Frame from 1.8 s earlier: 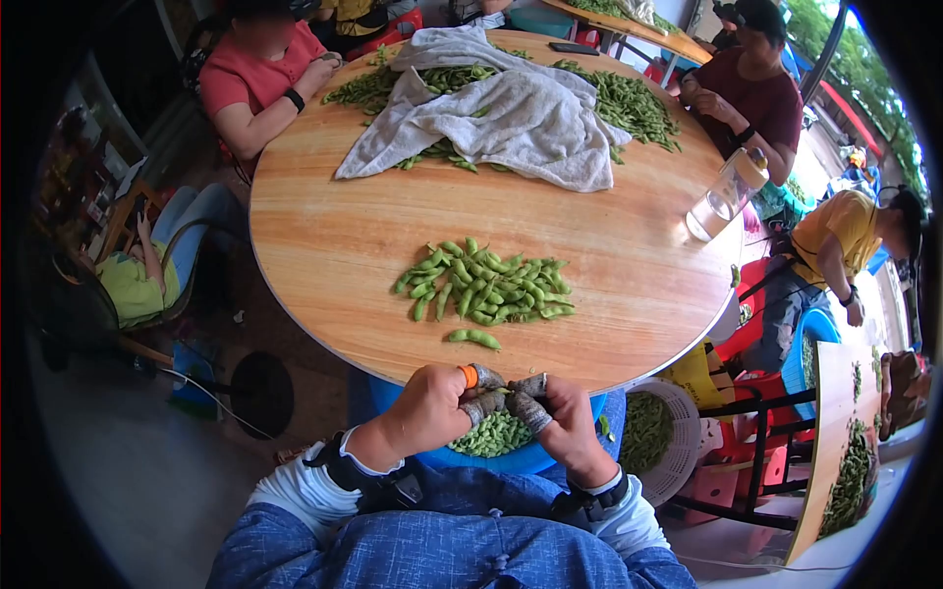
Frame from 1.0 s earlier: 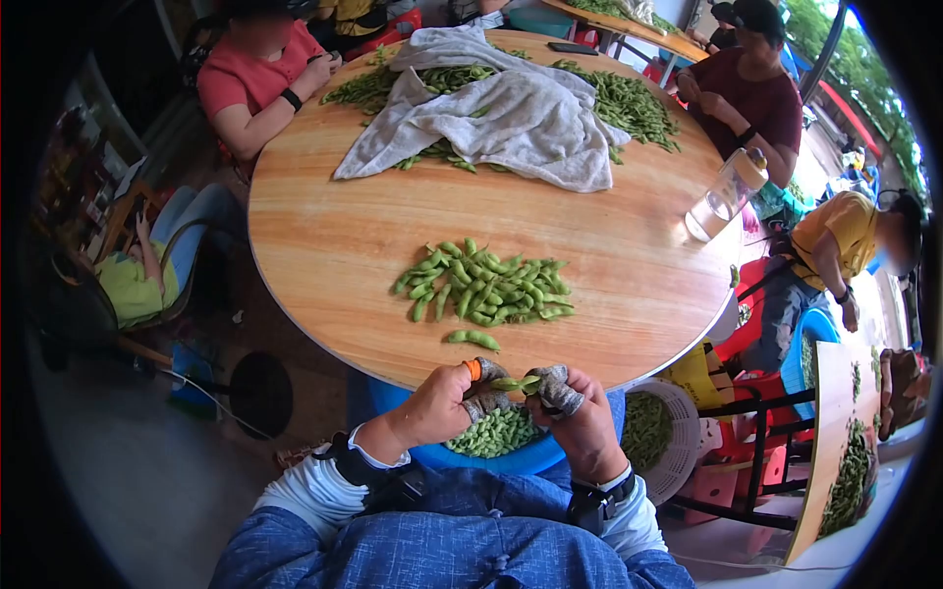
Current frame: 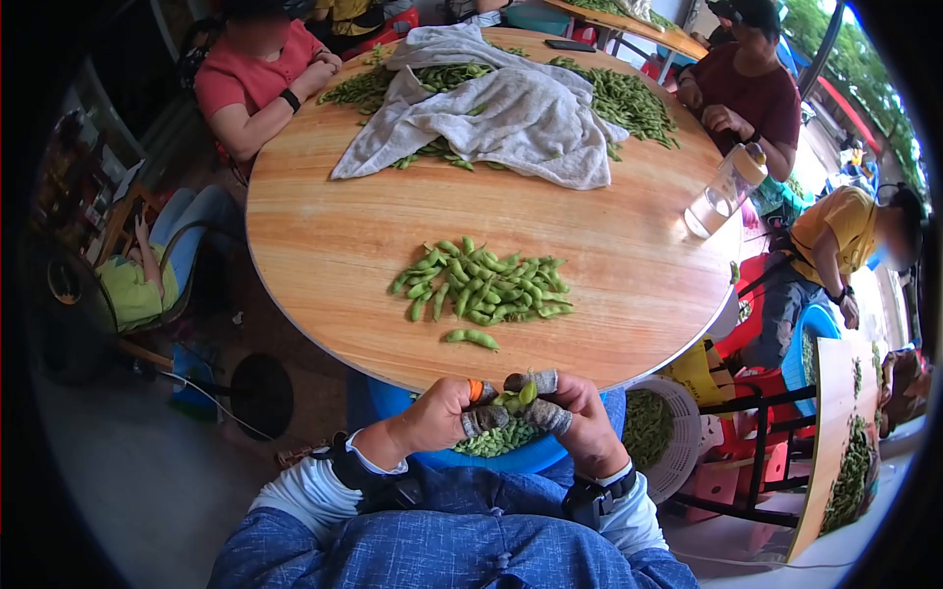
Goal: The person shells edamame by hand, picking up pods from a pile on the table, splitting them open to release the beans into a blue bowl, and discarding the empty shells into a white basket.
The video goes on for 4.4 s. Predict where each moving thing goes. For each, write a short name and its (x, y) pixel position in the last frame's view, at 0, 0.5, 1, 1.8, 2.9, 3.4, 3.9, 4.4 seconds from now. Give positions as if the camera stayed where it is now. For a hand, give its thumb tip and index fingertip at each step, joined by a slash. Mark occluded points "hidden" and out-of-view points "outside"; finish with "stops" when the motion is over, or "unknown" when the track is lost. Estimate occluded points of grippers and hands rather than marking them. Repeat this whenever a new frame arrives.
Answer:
green edamame pod: (519, 396) (522, 383) (518, 381) (528, 386) (528, 377) (525, 375) (526, 371) (534, 366)
left hand: (508, 417)/(508, 419) (495, 398)/(496, 384) (497, 399)/(503, 387) (509, 405)/(493, 410) (495, 384)/(505, 390) (500, 384)/(508, 379) (496, 379)/(517, 373) (506, 381)/(521, 378)
right hand: (533, 410)/(517, 386) (524, 396)/(516, 380) (527, 392)/(517, 376) (525, 401)/(510, 380) (518, 391)/(514, 373) (512, 386)/(505, 370) (524, 377)/(508, 370) (526, 374)/(512, 362)

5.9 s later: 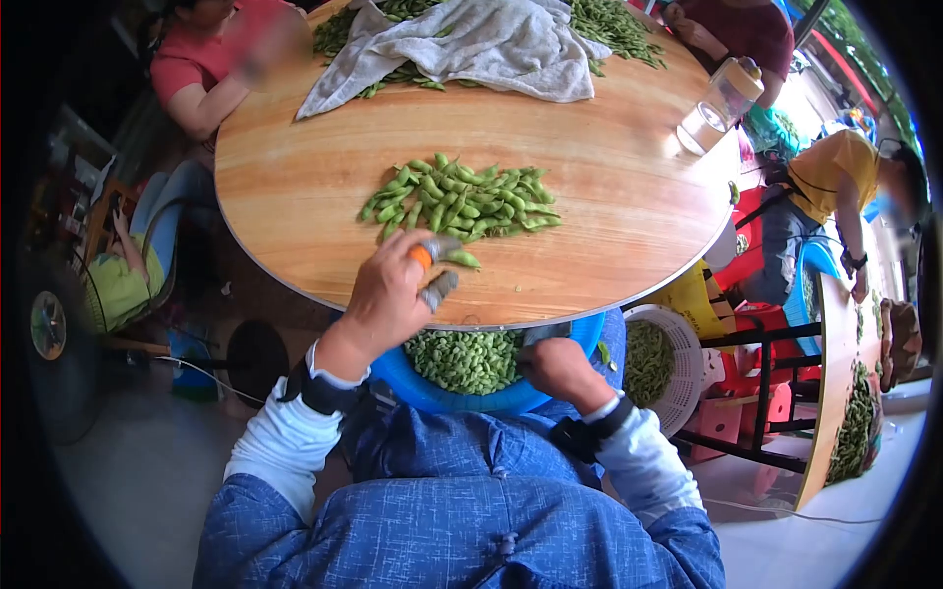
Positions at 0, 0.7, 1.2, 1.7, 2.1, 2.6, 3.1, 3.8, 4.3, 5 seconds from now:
green edamame pod: (458, 258) (447, 245) (503, 303) (518, 317) (517, 321) (512, 323) (498, 317) (501, 307) (490, 317) (493, 301)
left hand: (448, 272)/(448, 251) (427, 251)/(426, 242) (479, 312)/(482, 330) (494, 330)/(489, 341) (490, 336)/(490, 337) (488, 341)/(482, 322) (463, 342)/(475, 344) (497, 339)/(487, 317) (455, 299)/(486, 319) (472, 321)/(457, 300)
right hand: (526, 366)/(531, 366) (562, 352)/(565, 344) (575, 345)/(560, 314) (541, 329)/(524, 314) (536, 329)/(520, 315) (538, 316)/(524, 304) (530, 321)/(502, 302) (516, 320)/(497, 301) (502, 317)/(494, 308) (499, 307)/(481, 303)

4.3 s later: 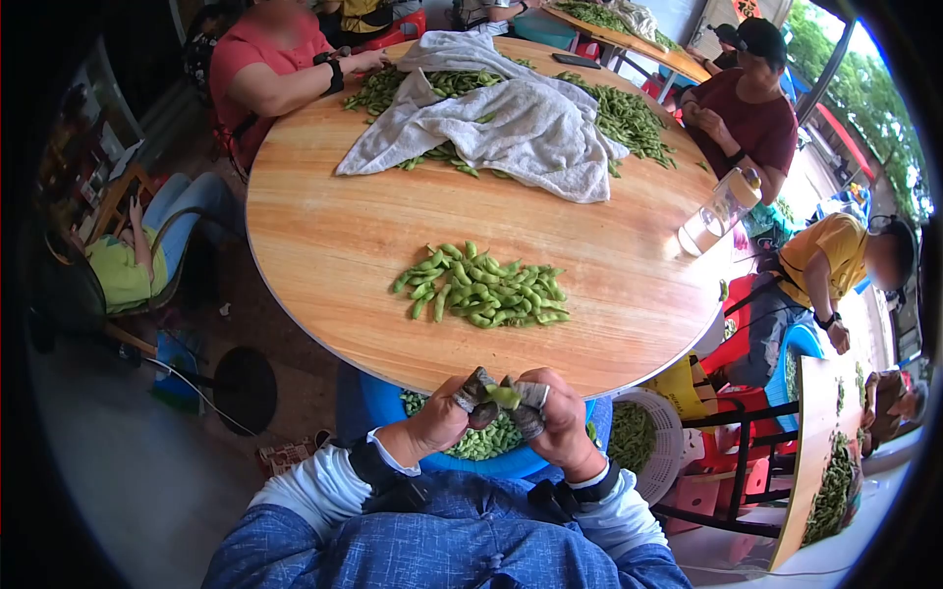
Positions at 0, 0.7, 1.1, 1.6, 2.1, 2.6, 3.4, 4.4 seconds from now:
green edamame pod: (504, 396) (510, 383) (509, 377) (476, 399) (498, 378) (488, 384) (493, 376) (603, 428)
left hand: (480, 379)/(502, 398) (492, 400)/(481, 380) (489, 398)/(483, 391) (474, 371)/(487, 384) (496, 402)/(495, 385) (496, 389)/(503, 374) (489, 388)/(499, 373) (557, 338)/(560, 319)
right hand: (519, 399)/(514, 391) (519, 392)/(503, 386) (507, 399)/(496, 383) (502, 411)/(493, 394) (503, 396)/(501, 384) (510, 401)/(515, 387) (504, 400)/(503, 388) (619, 409)/(612, 403)

